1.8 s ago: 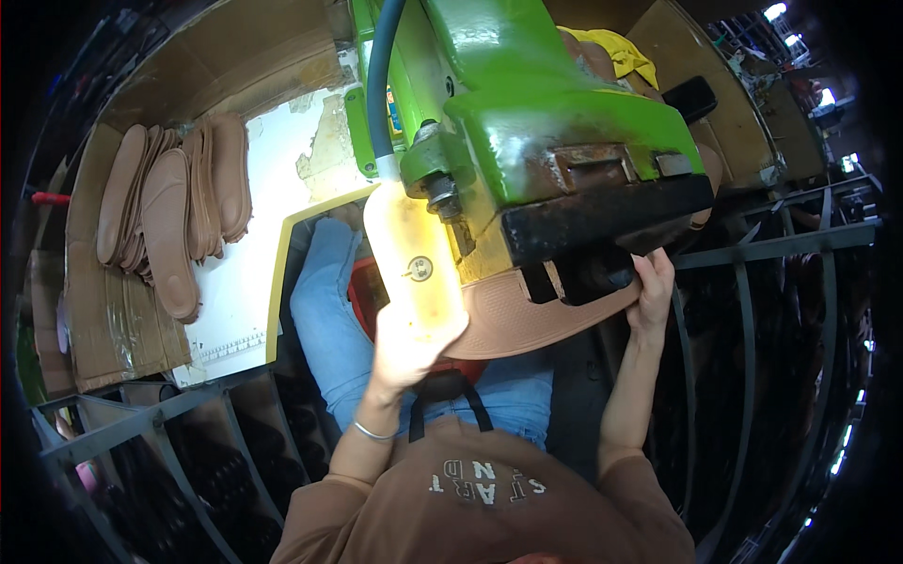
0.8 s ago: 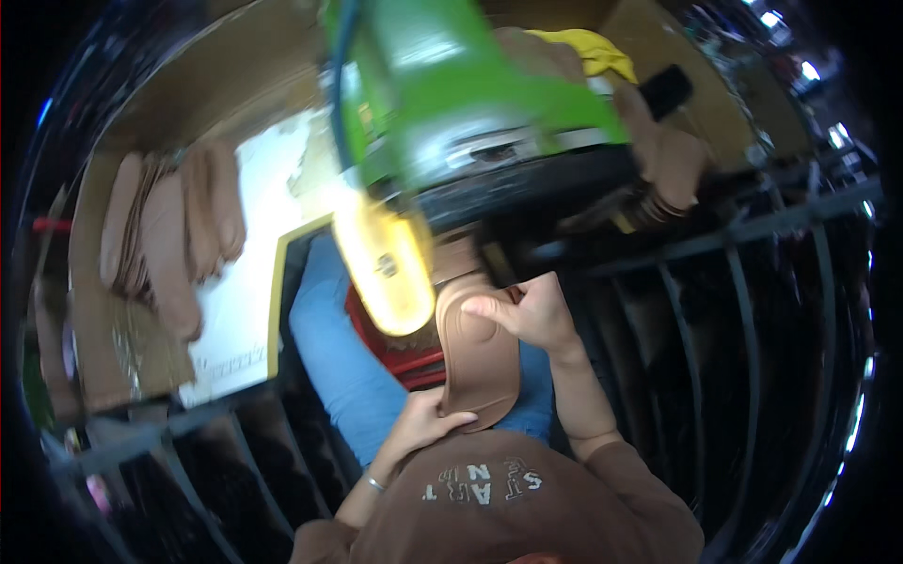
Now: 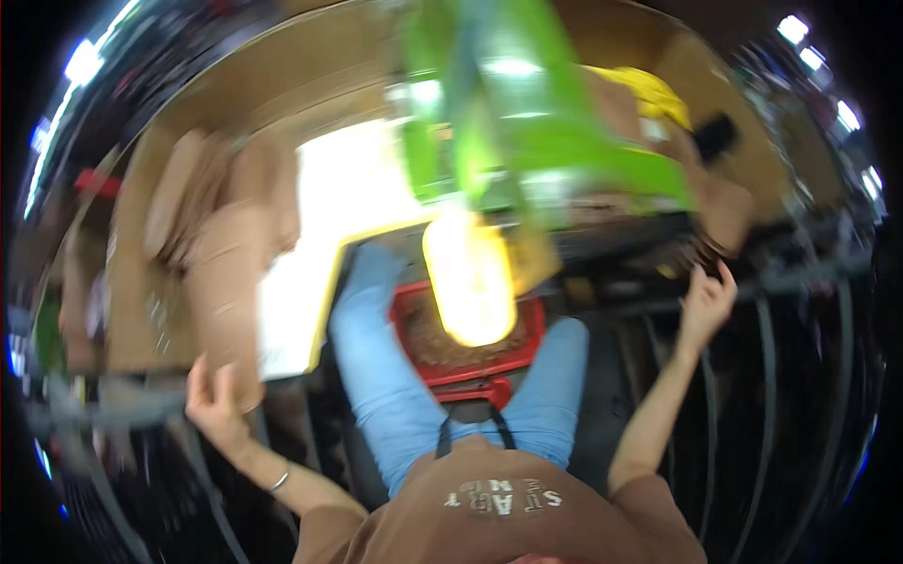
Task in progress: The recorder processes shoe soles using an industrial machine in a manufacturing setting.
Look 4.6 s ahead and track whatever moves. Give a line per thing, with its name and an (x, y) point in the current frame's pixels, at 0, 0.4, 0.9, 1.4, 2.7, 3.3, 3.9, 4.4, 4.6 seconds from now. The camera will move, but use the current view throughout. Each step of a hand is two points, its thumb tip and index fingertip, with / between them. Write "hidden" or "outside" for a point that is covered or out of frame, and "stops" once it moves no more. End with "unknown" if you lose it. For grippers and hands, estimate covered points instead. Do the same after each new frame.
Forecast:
stack of brown insoles: (229, 300) (469, 399) (543, 374) (585, 350) (536, 373) (589, 356) (585, 328) (462, 347) (462, 362)
left hand: (221, 370)/(205, 354) (448, 379)/(440, 341) (553, 318)/(547, 313) (529, 335)/(524, 315) (512, 336)/(509, 334) (518, 344)/(509, 313) (523, 333)/(515, 313) (373, 359)/(368, 338) (390, 400)/(376, 392)
right hand: (691, 268)/(711, 261) (554, 383)/(561, 334) (512, 432)/(506, 410) (633, 390)/(640, 375) (517, 400)/(529, 362) (657, 356)/(659, 345) (676, 292)/(677, 284) (545, 314)/(551, 286) (509, 321)/(523, 292)

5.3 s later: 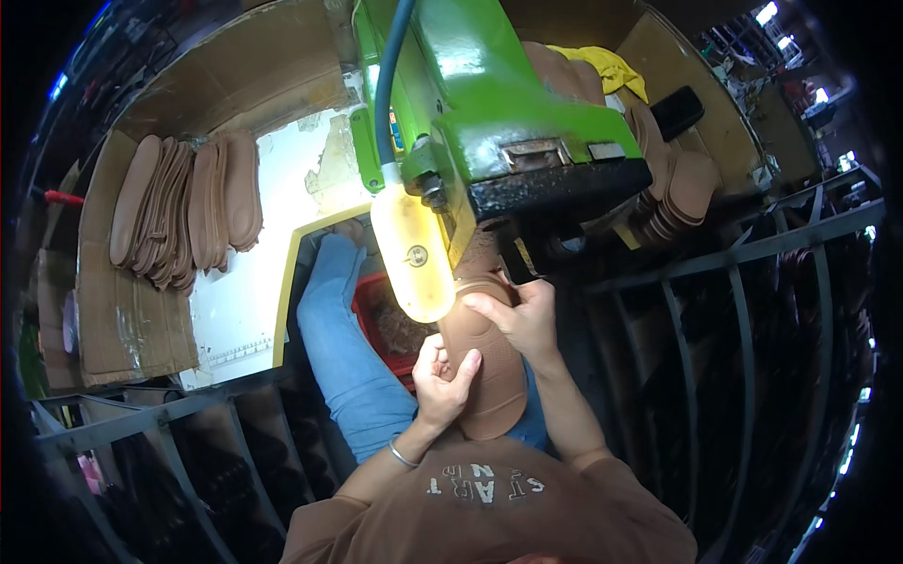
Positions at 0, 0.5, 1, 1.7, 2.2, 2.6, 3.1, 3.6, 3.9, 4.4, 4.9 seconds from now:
stack of brown insoles: (484, 355) (607, 316) (623, 131) (361, 300) (323, 149) stops
stack of brown insoles: (202, 206) (202, 206) (202, 206) (175, 264) (260, 367) (430, 356) (501, 341) (539, 306) (483, 309) (414, 341) (466, 312)
left hand: (477, 355)/(463, 333) (393, 339)/(387, 318) (233, 236)/(198, 232) (213, 307)/(200, 303) (231, 421)/(199, 367) (356, 327)/(354, 298) (498, 289)/(493, 280) (469, 304)/(461, 287) (408, 319)/(392, 288) (331, 380)/(322, 362) (387, 327)/(377, 300)
right hand: (469, 297)/(484, 286) (607, 291)/(615, 279) (636, 210)/(638, 186) (466, 321)/(452, 312) (437, 294)/(429, 259) (539, 332)/(530, 350) (497, 410)/(493, 383) (629, 289)/(626, 265) (588, 253)/(587, 236) (506, 289)/(511, 259) (583, 251)/(588, 234)

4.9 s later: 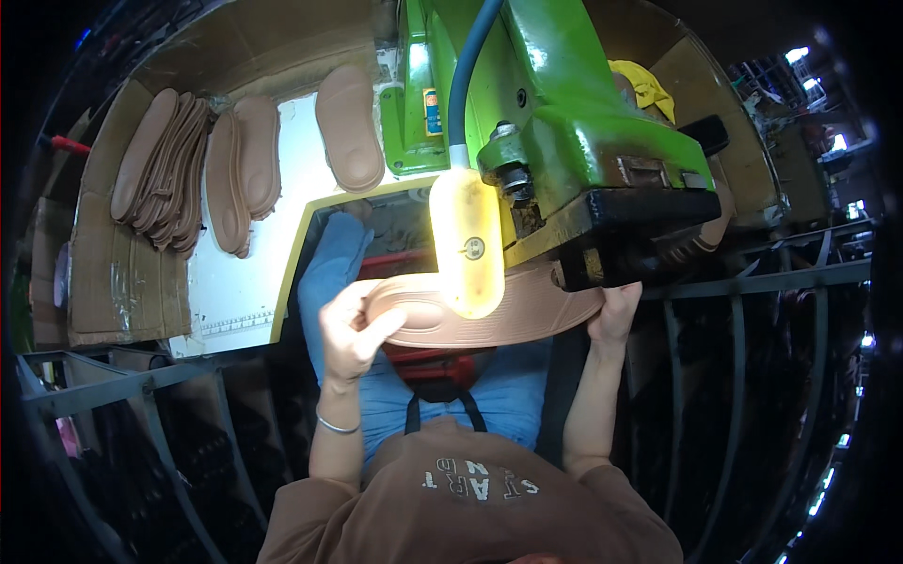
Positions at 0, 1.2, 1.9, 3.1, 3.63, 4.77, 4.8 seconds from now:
stack of brown insoles: (487, 310) (518, 352) (459, 326) (434, 349) (524, 340) hidden hidden
stack of brown insoles: (226, 185) (226, 185) (226, 185) (226, 185) (226, 185) (440, 368) (446, 362)
left hand: (399, 316)/(391, 286) (494, 322)/(491, 292) (375, 335)/(365, 305) (394, 395)/(381, 379) (467, 367)/(466, 336) (401, 403)/(386, 332) (416, 385)/(403, 320)
right hand: (602, 263)/(609, 247) (542, 421)/(540, 403) (563, 278)/(564, 253) (474, 291)/(493, 257) (571, 292)/(586, 267) (496, 374)/(492, 336) (501, 383)/(496, 349)

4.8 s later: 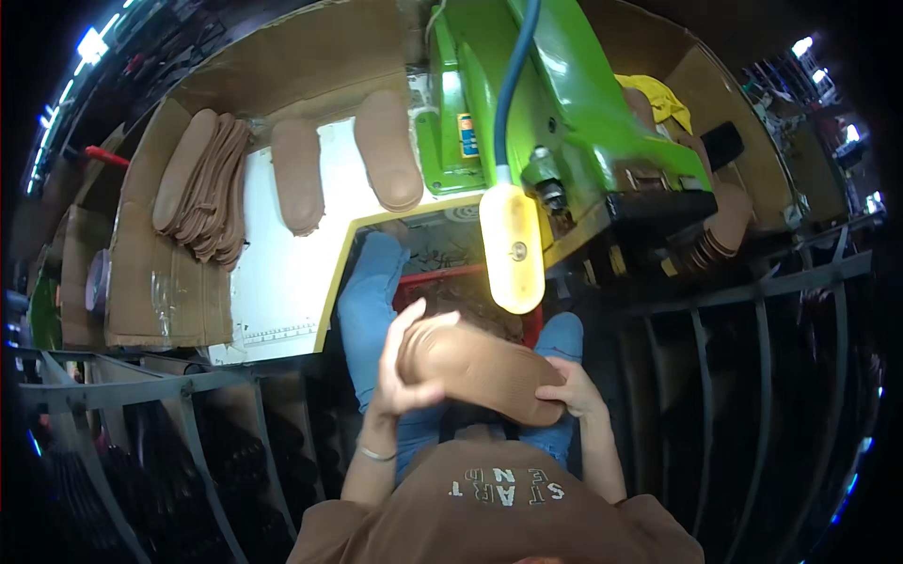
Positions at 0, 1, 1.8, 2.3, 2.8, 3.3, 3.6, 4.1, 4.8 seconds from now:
stack of brown insoles: (484, 371) (567, 312) (513, 353) (564, 349) (569, 317) (465, 342) (518, 358) (517, 359) (395, 156)
left hand: (457, 387)/(446, 327) (506, 322)/(496, 300) (496, 346)/(496, 314) (518, 338)/(510, 311) (501, 328)/(496, 296) (380, 377)/(367, 365) (495, 415)/(493, 393) (505, 363)/(497, 340) (334, 218)/(301, 196)
right hand: (535, 393)/(531, 361) (650, 305)/(652, 291) (529, 302)/(538, 274) (598, 416)/(599, 402) (647, 270)/(648, 257) (527, 306)/(535, 281) (510, 309)/(523, 285) (513, 305)/(519, 292) (434, 222)/(418, 214)

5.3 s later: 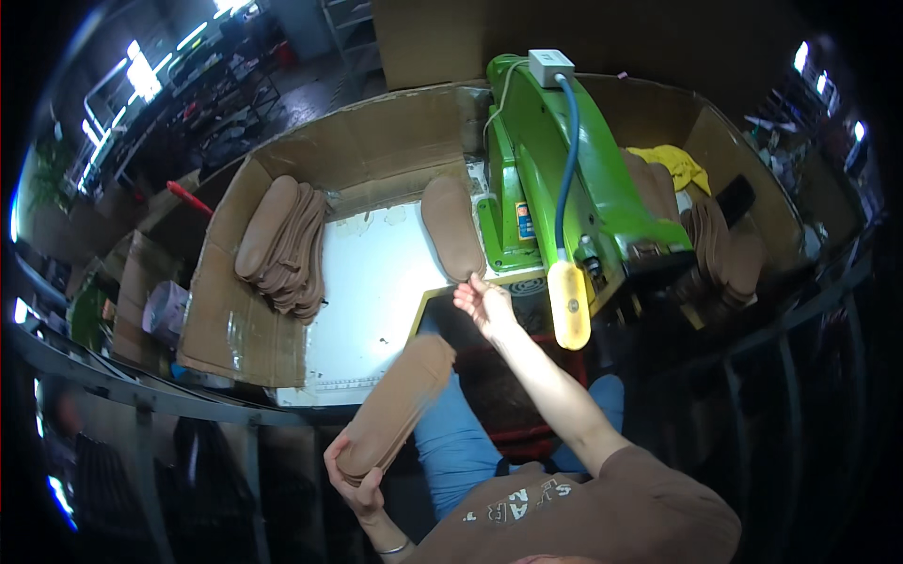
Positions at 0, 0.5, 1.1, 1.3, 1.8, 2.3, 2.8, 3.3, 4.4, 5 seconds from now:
stack of brown insoles: (395, 409) (569, 410) (623, 386) (628, 360) (534, 380) (565, 398) (612, 392) (567, 376) (606, 400) (518, 376)
left hand: (380, 470)/(347, 434) (566, 392)/(564, 377) (589, 366)/(586, 351) (574, 369)/(569, 355) (468, 397)/(457, 372) (574, 375)/(568, 360) (583, 374)/(580, 361) (507, 392)/(501, 364) (578, 381)/(576, 360) (450, 394)/(444, 368)
right hand: (476, 278)/(469, 285) (564, 458)/(563, 435) (678, 407)/(682, 395) (692, 330)/(691, 320) (617, 340)/(617, 322) (578, 358)/(592, 335) (659, 435)/(660, 426) (639, 332)/(637, 314) (642, 438)/(647, 425) (609, 349)/(613, 334)

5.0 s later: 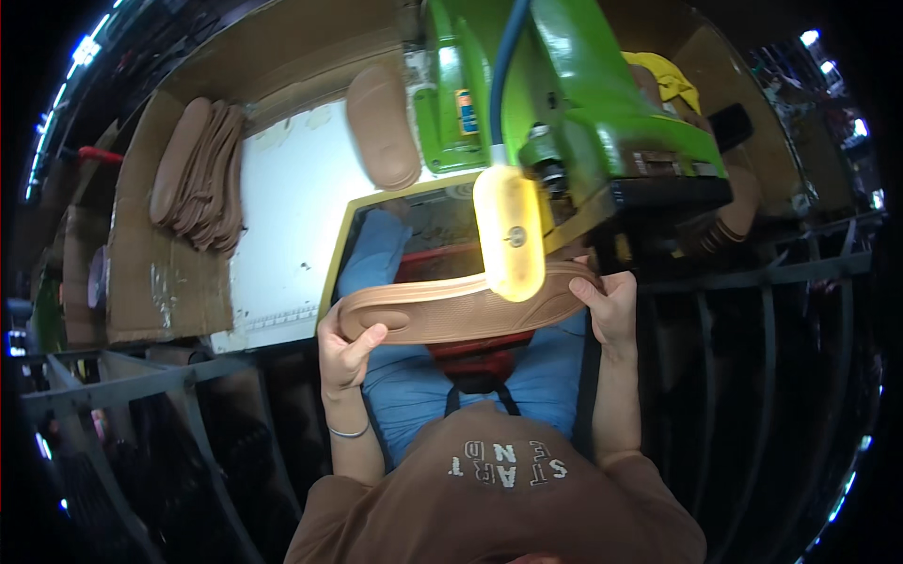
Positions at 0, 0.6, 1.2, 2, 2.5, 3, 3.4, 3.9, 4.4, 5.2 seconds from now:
stack of brown insoles: (459, 309) (321, 151) stops
stack of brown insoles: (179, 159) (179, 159) (184, 158) (518, 341) (557, 348) (598, 301) (504, 309) (505, 341) (556, 346) (587, 321)
left hand: (379, 330)/(372, 297) (319, 210)/(312, 206) (191, 193)/(169, 205) (501, 314)/(489, 280) (546, 301)/(546, 284) (532, 305)/(527, 281) (416, 309)/(418, 291) (477, 374)/(479, 342) (539, 310)/(538, 294) (538, 300)/(531, 278)
right hand: (574, 280)/(581, 261) (538, 292)/(541, 288) (504, 319)/(504, 329) (541, 396)/(541, 370) (569, 423)/(568, 387) (683, 258)/(680, 244) (609, 268)/(614, 237) (537, 284)/(546, 258) (561, 413)/(561, 394) (650, 349)/(645, 333)

